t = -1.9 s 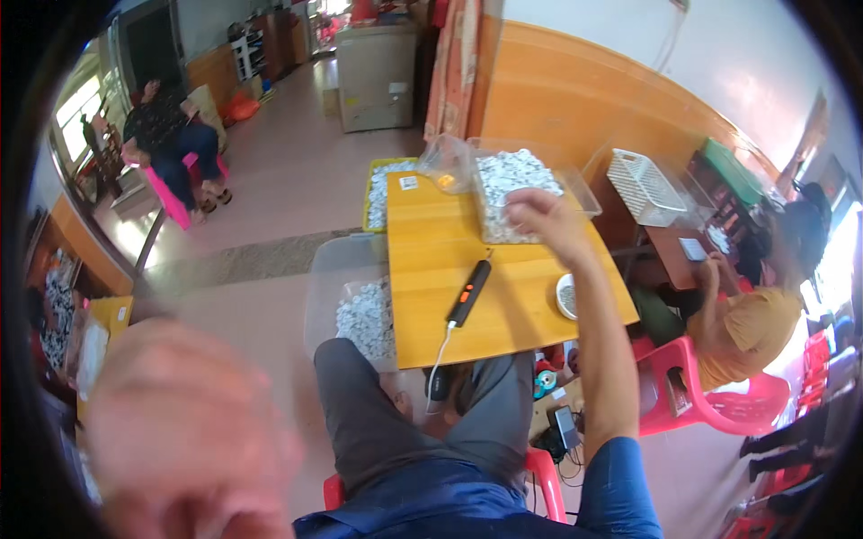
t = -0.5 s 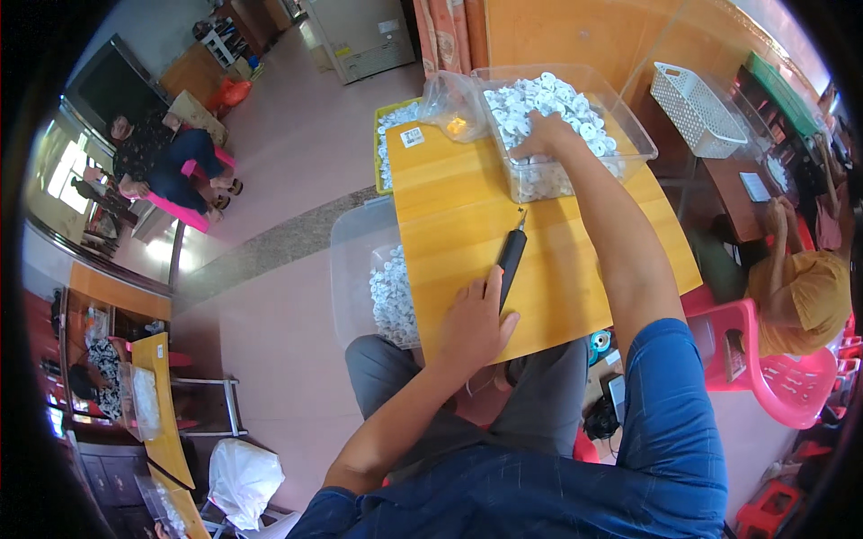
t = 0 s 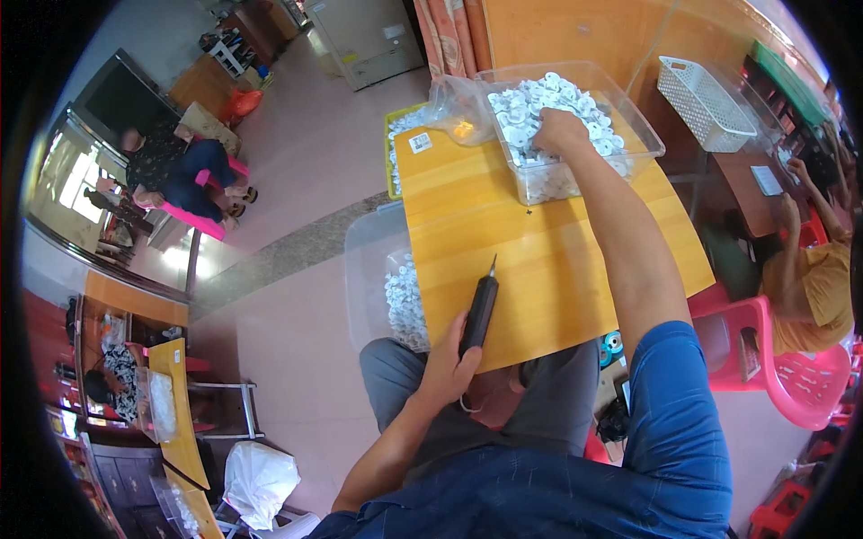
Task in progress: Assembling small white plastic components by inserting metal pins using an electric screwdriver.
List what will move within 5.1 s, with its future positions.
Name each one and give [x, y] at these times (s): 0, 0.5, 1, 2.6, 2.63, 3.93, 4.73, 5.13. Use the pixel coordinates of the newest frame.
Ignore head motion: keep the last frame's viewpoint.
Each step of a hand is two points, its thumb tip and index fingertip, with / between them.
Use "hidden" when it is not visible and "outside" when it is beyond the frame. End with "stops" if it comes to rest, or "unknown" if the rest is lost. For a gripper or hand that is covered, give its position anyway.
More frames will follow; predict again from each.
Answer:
black electric screwdriver: [479, 314] [463, 324] [462, 349] [482, 426] [481, 425] [491, 418] [478, 414] [481, 416]
handful of white plastic parts: hidden [574, 86] [548, 252] [555, 270] stops
left hand: [475, 348]/[461, 308] [461, 357]/[452, 320] [459, 379]/[458, 336] [492, 441]/[499, 418] [492, 441]/[499, 419] [499, 430]/[505, 419] [490, 415]/[500, 392] [494, 419]/[501, 384]
right hand: [542, 141]/[541, 122] [557, 96]/[566, 80] [539, 255]/[545, 236] [649, 255]/[651, 249] [647, 258]/[650, 252] [629, 258]/[631, 263] [534, 322]/[534, 315] [540, 320]/[538, 311]

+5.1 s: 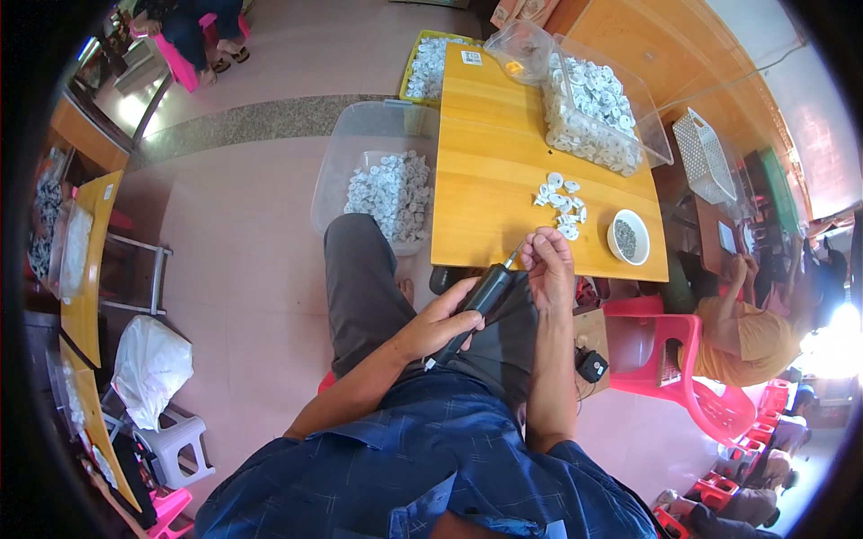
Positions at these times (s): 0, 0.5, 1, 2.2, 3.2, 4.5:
round white light-up component: hidden hidden hidden hidden [543, 233] [503, 227]
left hand: [481, 317]/[489, 286] [480, 317]/[490, 289] [477, 315]/[488, 285] [478, 318]/[488, 289] [478, 316]/[487, 286] [467, 306]/[472, 274]
right hand: [540, 238]/[540, 231] [534, 241]/[533, 235] [530, 240]/[531, 232] [535, 244]/[523, 234] [540, 234]/[544, 226] [503, 227]/[505, 219]

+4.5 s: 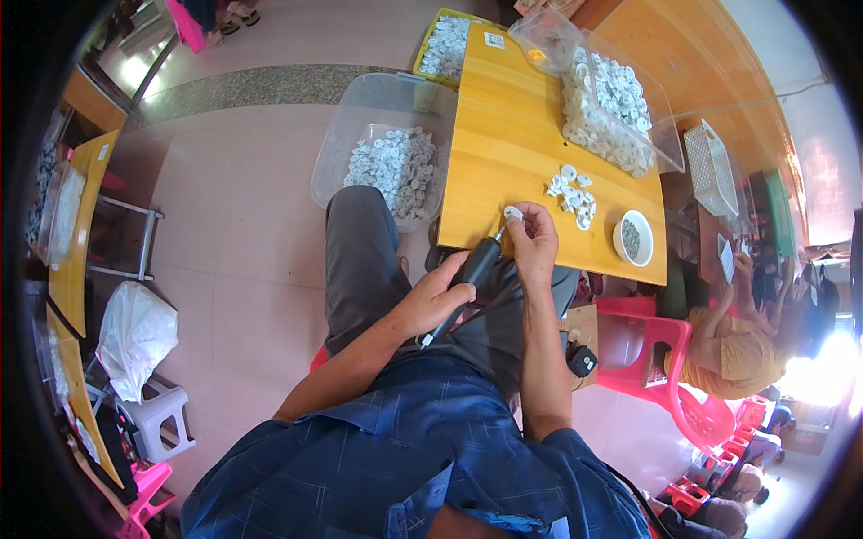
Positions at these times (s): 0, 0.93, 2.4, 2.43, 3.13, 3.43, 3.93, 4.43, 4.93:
left hand: [471, 291]/[478, 259] [468, 288]/[475, 259] [466, 289]/[475, 261] [465, 289]/[475, 261] [465, 291]/[474, 258] [466, 290]/[475, 258] [465, 284]/[475, 262] [455, 271]/[474, 263] [456, 270]/[474, 264]

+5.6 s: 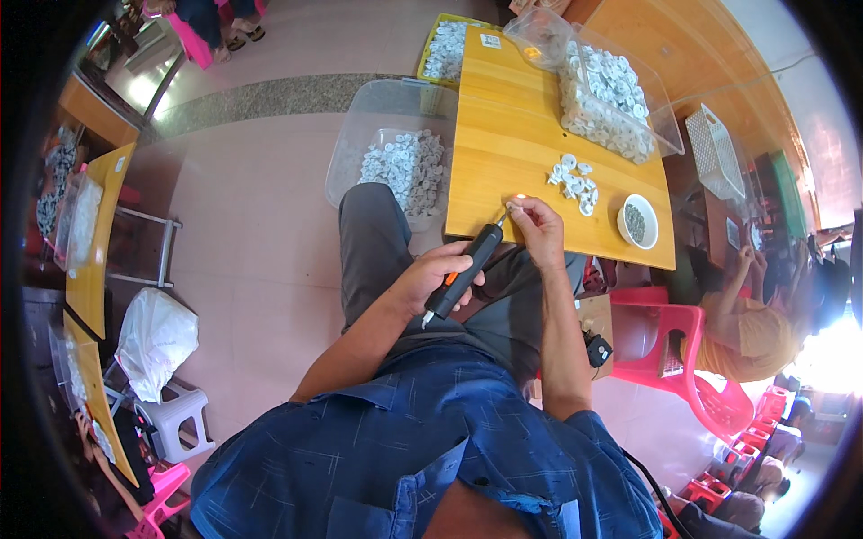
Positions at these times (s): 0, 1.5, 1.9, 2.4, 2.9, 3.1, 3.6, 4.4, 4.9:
black electric screwdriver: [464, 271] [466, 268] [451, 252] [451, 249] [455, 253] [455, 255] [451, 248] stops
round white light-up component: [515, 201] [537, 192] [534, 151] [529, 106] [534, 101] [532, 111] [527, 142] [528, 184] [523, 186]
left hand: [468, 260]/[483, 254] [462, 246]/[498, 250] [446, 234]/[474, 233] [443, 228]/[468, 245] [450, 237]/[471, 235] [449, 239]/[469, 235] [444, 232]/[463, 230] stops
right hand: [514, 210]/[512, 202] [536, 190]/[536, 185] [518, 170]/[516, 166] [566, 157]/[566, 138] [533, 104]/[534, 88] [531, 103]/[531, 97] [538, 143]/[529, 134] [523, 183]/[528, 176] [526, 193]/[522, 172]

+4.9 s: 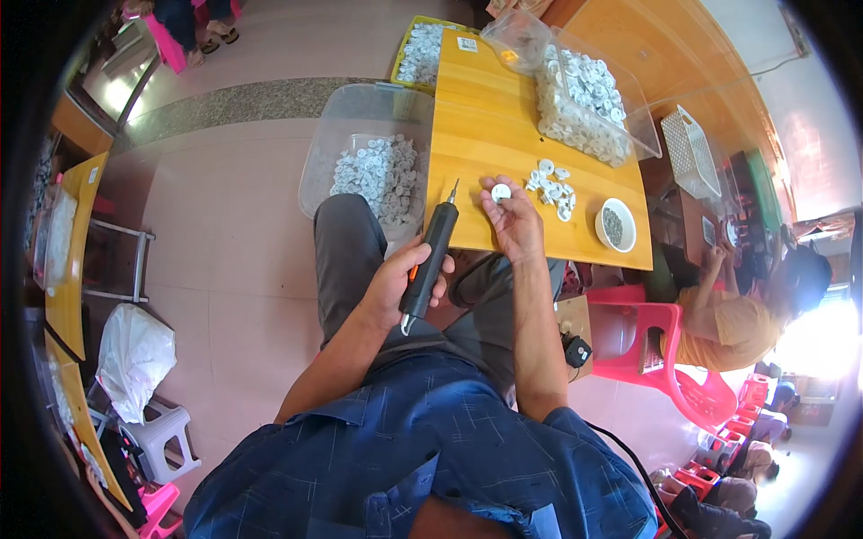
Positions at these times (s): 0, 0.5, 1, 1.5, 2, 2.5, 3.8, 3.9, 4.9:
black electric screwdriver: [429, 261] [429, 261] [430, 261] [428, 260] [429, 260] hidden [449, 216] [450, 211] [472, 185]
round white light-up component: [500, 193] [498, 194] [495, 195] [498, 195] [489, 195] [488, 197] [522, 206] [521, 206] [566, 242]
right hand: [503, 200]/[499, 179] [496, 204]/[497, 180] [495, 199]/[493, 178] [500, 196]/[497, 177] [489, 198]/[488, 178] [489, 199]/[485, 183] [524, 210]/[522, 189] [523, 212]/[522, 190] [571, 253]/[571, 228]

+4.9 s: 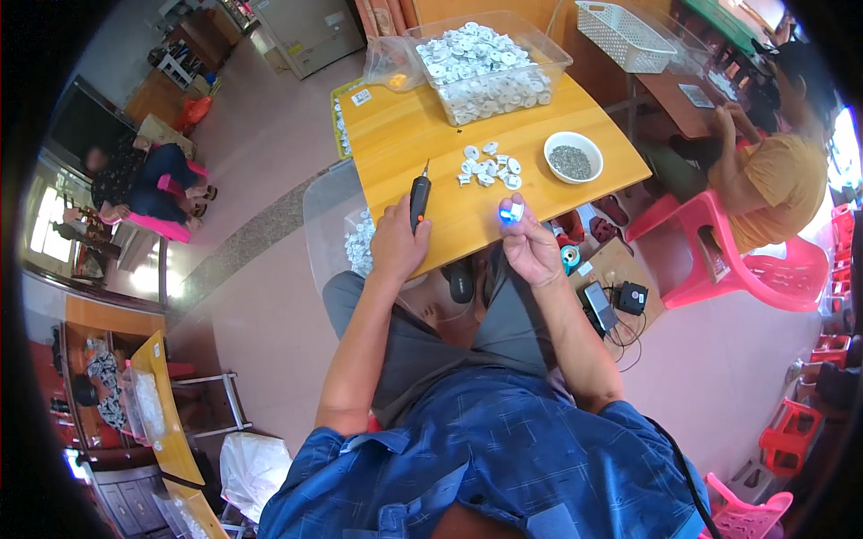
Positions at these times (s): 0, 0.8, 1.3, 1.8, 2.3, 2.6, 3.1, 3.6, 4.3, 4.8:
black electric screwdriver: [417, 213] [447, 266] [460, 274] [458, 279] stops
round white light-up component: [512, 212] [488, 230] [500, 220] stops
left hand: [426, 223]/[406, 196] [445, 264]/[451, 231] [458, 285]/[471, 237] [464, 298]/[460, 249] [460, 302]/[457, 251] [461, 298]/[458, 246] [456, 298]/[456, 247] [456, 296]/[456, 246] [459, 290]/[455, 249] [455, 289]/[455, 253]
right hand: [527, 218]/[515, 195] [490, 224]/[484, 215] [503, 217]/[500, 212] [511, 212]/[494, 204] stops

